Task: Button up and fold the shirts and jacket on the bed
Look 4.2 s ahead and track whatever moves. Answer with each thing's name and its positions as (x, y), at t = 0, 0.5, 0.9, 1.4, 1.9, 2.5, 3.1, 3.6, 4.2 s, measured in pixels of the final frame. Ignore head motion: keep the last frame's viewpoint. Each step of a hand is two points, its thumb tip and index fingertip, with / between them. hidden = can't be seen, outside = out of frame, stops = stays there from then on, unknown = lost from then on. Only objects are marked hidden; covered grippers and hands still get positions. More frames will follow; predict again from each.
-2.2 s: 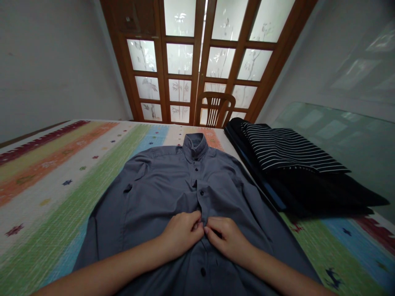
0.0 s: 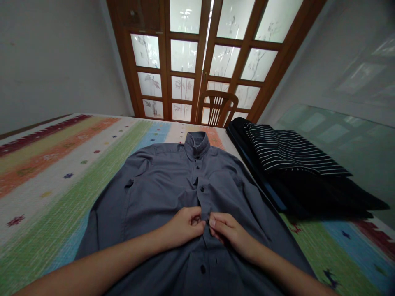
grey-blue button-up shirt: (196, 209) (195, 208) (194, 208) (194, 208) (193, 208) (194, 212) (194, 213) (194, 215) (198, 219)
left hand: (207, 225)/(206, 228) (201, 203)/(195, 210) (191, 187)/(185, 194) (194, 204)/(187, 209) (194, 229)/(187, 221) (198, 237)/(190, 238) (208, 237)/(200, 239) (198, 239)/(195, 246) (199, 235)/(196, 239)
right hand: (208, 220)/(213, 235) (208, 274)/(209, 288) (208, 279)/(212, 281) (210, 235)/(219, 237) (217, 218)/(210, 215) (210, 226)/(208, 226) (212, 234)/(210, 238) (211, 233)/(207, 236) (208, 231)/(205, 233)

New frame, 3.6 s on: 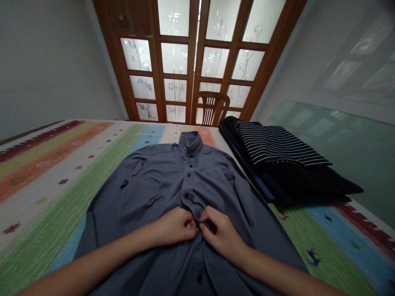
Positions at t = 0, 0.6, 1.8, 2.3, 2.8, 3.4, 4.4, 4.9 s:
grey-blue button-up shirt: (189, 210) (193, 214) (187, 209) (183, 200) (186, 215) (190, 228) (192, 213) (191, 217)
left hand: (192, 231)/(190, 238) (194, 228)/(191, 232) (198, 226)/(195, 229) (199, 225)/(197, 231) (199, 230)/(196, 234) (208, 243)/(203, 247) (205, 236)/(199, 244) (203, 237)/(199, 242)
right hand: (204, 225)/(201, 228) (202, 223)/(199, 225) (202, 223)/(201, 223) (204, 224)/(203, 227) (220, 212)/(219, 216) (207, 241)/(202, 243) (208, 234)/(207, 245) (202, 243)/(201, 239)

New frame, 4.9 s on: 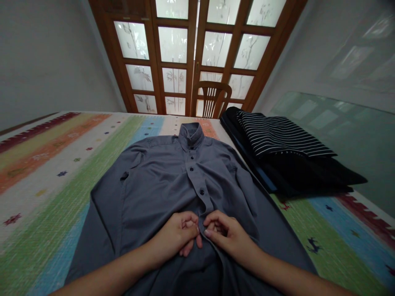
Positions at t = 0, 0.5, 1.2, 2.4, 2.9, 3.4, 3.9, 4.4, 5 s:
left hand: (205, 227)/(201, 231) (204, 228)/(201, 233) (204, 237)/(198, 236) (198, 215)/(191, 222) (201, 262)/(197, 256) (200, 261)/(196, 265) (199, 262)/(198, 260) (198, 264)/(200, 262) (203, 249)/(201, 257)
right hand: (204, 232)/(203, 228) (203, 236)/(204, 231) (205, 242)/(207, 237) (207, 266)/(210, 268) (222, 257)/(214, 251) (221, 249)/(217, 246) (216, 248)/(214, 248) (216, 247)/(213, 248) (219, 253)/(210, 252)

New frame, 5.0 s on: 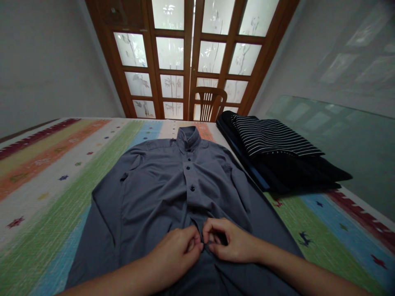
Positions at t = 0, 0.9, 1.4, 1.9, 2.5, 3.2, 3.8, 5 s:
left hand: (200, 244)/(198, 253) (206, 238)/(202, 250) (203, 236)/(201, 247) (202, 233)/(195, 246) (206, 252)/(200, 238) (213, 257)/(200, 245) (206, 251)/(198, 244) (199, 255)/(202, 245)
right hand: (214, 248)/(206, 246) (212, 245)/(207, 242) (211, 250)/(202, 244) (210, 253)/(198, 250) (209, 260)/(200, 245) (208, 257)/(203, 249) (211, 243)/(207, 238) (206, 248)/(196, 242)

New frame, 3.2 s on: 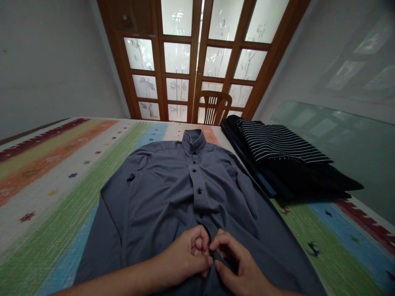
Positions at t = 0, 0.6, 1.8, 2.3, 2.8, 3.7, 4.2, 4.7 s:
left hand: (221, 262)/(207, 249) (215, 255)/(205, 248) (205, 259)/(208, 249) (205, 261)/(209, 253) (205, 261)/(210, 253) (205, 254)/(205, 251) (195, 261)/(195, 265) (195, 260)/(193, 263)
right hand: (215, 262)/(210, 253) (219, 247)/(214, 243) (212, 252)/(203, 245) (209, 254)/(207, 242) (210, 253)/(209, 241) (218, 255)/(207, 236) (216, 255)/(209, 246) (216, 257)/(210, 251)

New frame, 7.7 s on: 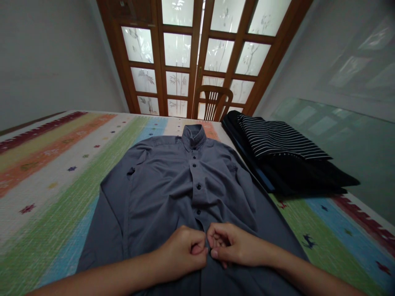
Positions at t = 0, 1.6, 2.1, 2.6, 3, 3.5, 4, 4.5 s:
grey-blue button-up shirt: (195, 208) (201, 196) (201, 196) (200, 193) (192, 189) (192, 188) (191, 180) (190, 171)
left hand: (199, 252)/(192, 254) (174, 209)/(178, 201) (125, 185)/(122, 173) (87, 186)/(98, 180) unknown
right hand: (210, 255)/(213, 251) (285, 235)/(266, 207) (278, 220)/(258, 201) (296, 160)/(271, 154) (327, 119)/(304, 114) (278, 140)/(268, 132) (212, 164)/(214, 160) (206, 150)/(209, 146)

